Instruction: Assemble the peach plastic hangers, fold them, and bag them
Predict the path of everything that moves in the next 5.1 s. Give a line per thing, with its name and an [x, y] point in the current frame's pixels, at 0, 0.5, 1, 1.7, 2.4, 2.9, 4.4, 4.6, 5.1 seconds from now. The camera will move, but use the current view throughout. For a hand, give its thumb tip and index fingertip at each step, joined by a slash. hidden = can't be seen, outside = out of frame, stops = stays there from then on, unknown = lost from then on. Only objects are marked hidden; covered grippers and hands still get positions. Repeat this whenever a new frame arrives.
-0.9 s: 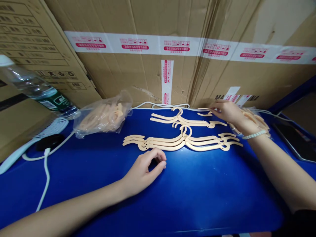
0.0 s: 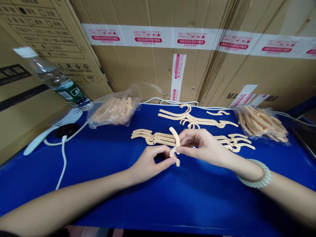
peach plastic hanger body: [187, 117] [188, 116] [188, 110] [207, 136] [203, 143] [199, 144] [193, 147] [194, 145] [196, 140]
small peach hanger end piece: [175, 147] [161, 141] [153, 135] [150, 131] [150, 133] [145, 132] [145, 143] [146, 141] [148, 141]
peach folding hanger: [165, 142] [165, 142] [165, 142] [165, 142] [165, 142] [165, 142] [165, 142] [165, 142] [197, 134]
peach folding hanger: [165, 138] [165, 138] [165, 138] [165, 138] [165, 138] [165, 138] [165, 138] [165, 138] [196, 131]
peach folding hanger: [165, 135] [165, 135] [165, 135] [165, 135] [165, 135] [165, 135] [165, 135] [165, 135] [193, 128]
left hand: [175, 158]/[175, 162] [171, 148]/[167, 150] [166, 142]/[163, 143] [165, 137]/[159, 140] [163, 138]/[157, 141] [162, 136]/[154, 139] [178, 181]/[183, 167] [178, 181]/[183, 166] [177, 181]/[183, 159]
right hand: [175, 150]/[177, 146] [203, 121]/[201, 122] [208, 118]/[212, 118] [223, 140]/[220, 138] [223, 145]/[217, 143] [220, 150]/[216, 148] [215, 153]/[213, 156] [216, 151]/[214, 154] [218, 145]/[213, 147]

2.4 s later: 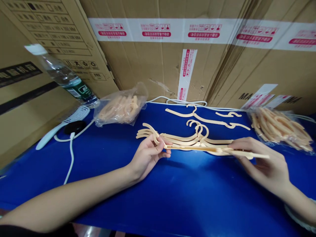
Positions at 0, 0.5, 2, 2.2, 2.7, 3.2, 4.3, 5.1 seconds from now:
peach plastic hanger body: [213, 150] [210, 151] [201, 151] [202, 150] [204, 144] stops
small peach hanger end piece: [155, 134] [150, 133] [149, 145] [150, 143] [152, 143] [153, 140] [154, 137] [154, 137]
peach folding hanger: [199, 144] [199, 144] [199, 144] [199, 144] [203, 140] stops
left hand: [169, 141]/[163, 144] [169, 140]/[160, 142] [184, 188]/[190, 173] [184, 188]/[190, 171] [183, 188]/[190, 165] [182, 186]/[188, 163] [182, 187]/[189, 162] [179, 177]/[189, 165]
right hand: [236, 153]/[230, 150] [233, 158]/[229, 157] [225, 160]/[223, 163] [227, 158]/[224, 161] [230, 152]/[223, 153] [230, 150]/[225, 151] [228, 149]/[230, 153] [229, 153]/[226, 155]

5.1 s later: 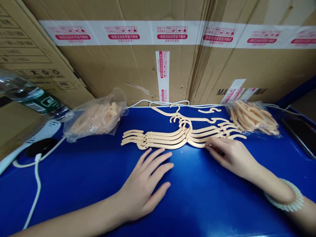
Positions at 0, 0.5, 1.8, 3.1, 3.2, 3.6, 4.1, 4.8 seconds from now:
peach plastic hanger body: [177, 114] [177, 114] [177, 114] [177, 114] [177, 114] [177, 113] [181, 104] [197, 133]
small peach hanger end piece: [209, 111] [209, 111] [209, 109] [166, 154] [163, 152] [151, 148] [139, 143] [124, 134]
left hand: [164, 180]/[174, 166] [162, 174]/[172, 165] [164, 176]/[174, 167] [167, 166]/[165, 167] [165, 163]/[163, 164] [159, 155]/[156, 157] [153, 148]/[150, 148] [143, 140]/[139, 142]
right hand: [210, 147]/[208, 149] [211, 146]/[217, 155] [209, 111]/[203, 110] [177, 137]/[174, 130] [189, 121]/[186, 118] [196, 118]/[195, 119] [206, 111]/[208, 111] [218, 140]/[214, 137]

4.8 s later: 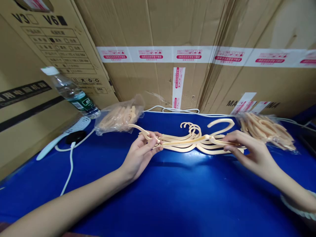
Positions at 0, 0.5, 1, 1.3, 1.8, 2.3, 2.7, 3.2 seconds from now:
peach plastic hanger body: [206, 138] [206, 143] [204, 147] [202, 152] [201, 149] [204, 145] [204, 147] [204, 136]
small peach hanger end piece: [145, 132] [150, 135] [150, 136] [148, 136] [147, 137] [149, 135] [149, 136] [141, 139]
left hand: [159, 138]/[155, 140] [163, 142]/[159, 144] [162, 141]/[158, 146] [162, 143]/[155, 147] [161, 145]/[154, 147] [160, 141]/[156, 145] [162, 144]/[156, 148] [160, 140]/[152, 142]
right hand: [225, 146]/[222, 143] [225, 147]/[223, 145] [226, 149]/[222, 147] [226, 153]/[219, 151] [223, 154]/[219, 152] [224, 151]/[220, 148] [226, 153]/[221, 150] [223, 152]/[220, 147]

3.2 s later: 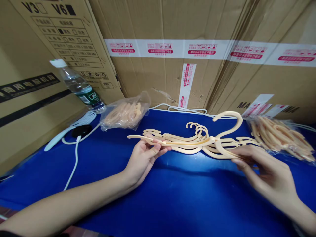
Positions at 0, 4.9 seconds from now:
peach plastic hanger body: [214, 140] [199, 143]
small peach hanger end piece: [146, 139] [154, 140]
right hand: [235, 159]/[231, 154] [222, 152]/[221, 137]

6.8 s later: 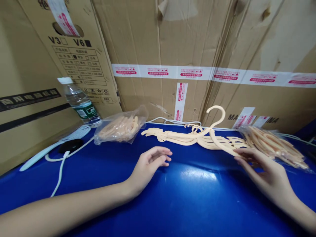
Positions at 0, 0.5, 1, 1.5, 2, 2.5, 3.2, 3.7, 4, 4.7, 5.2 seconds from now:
peach plastic hanger body: [210, 130] [193, 144] [193, 151] [192, 146] [190, 199] [196, 191] [195, 191] [190, 187] [187, 186] [186, 177] [186, 174]
small peach hanger end piece: [157, 133] [165, 151] [160, 154] [160, 153] [177, 159] [189, 158] [192, 159] [185, 163] [182, 162] [183, 156] [183, 154]
left hand: [168, 154]/[169, 151] [171, 162]/[170, 145] [170, 156]/[168, 147] [171, 155]/[166, 146] [179, 167]/[170, 156] [182, 186]/[188, 173] [177, 195]/[195, 171] [175, 193]/[186, 169] [174, 188]/[182, 174] [173, 180]/[181, 166] [172, 178]/[181, 173]
right hand: [237, 160]/[234, 154] [231, 170]/[223, 162] [244, 169]/[228, 157] [229, 166]/[227, 155] [218, 176]/[221, 171] [214, 200]/[200, 173] [215, 212]/[199, 178] [205, 200]/[197, 164] [204, 202]/[190, 176] [208, 206]/[194, 170] [209, 206]/[194, 172]

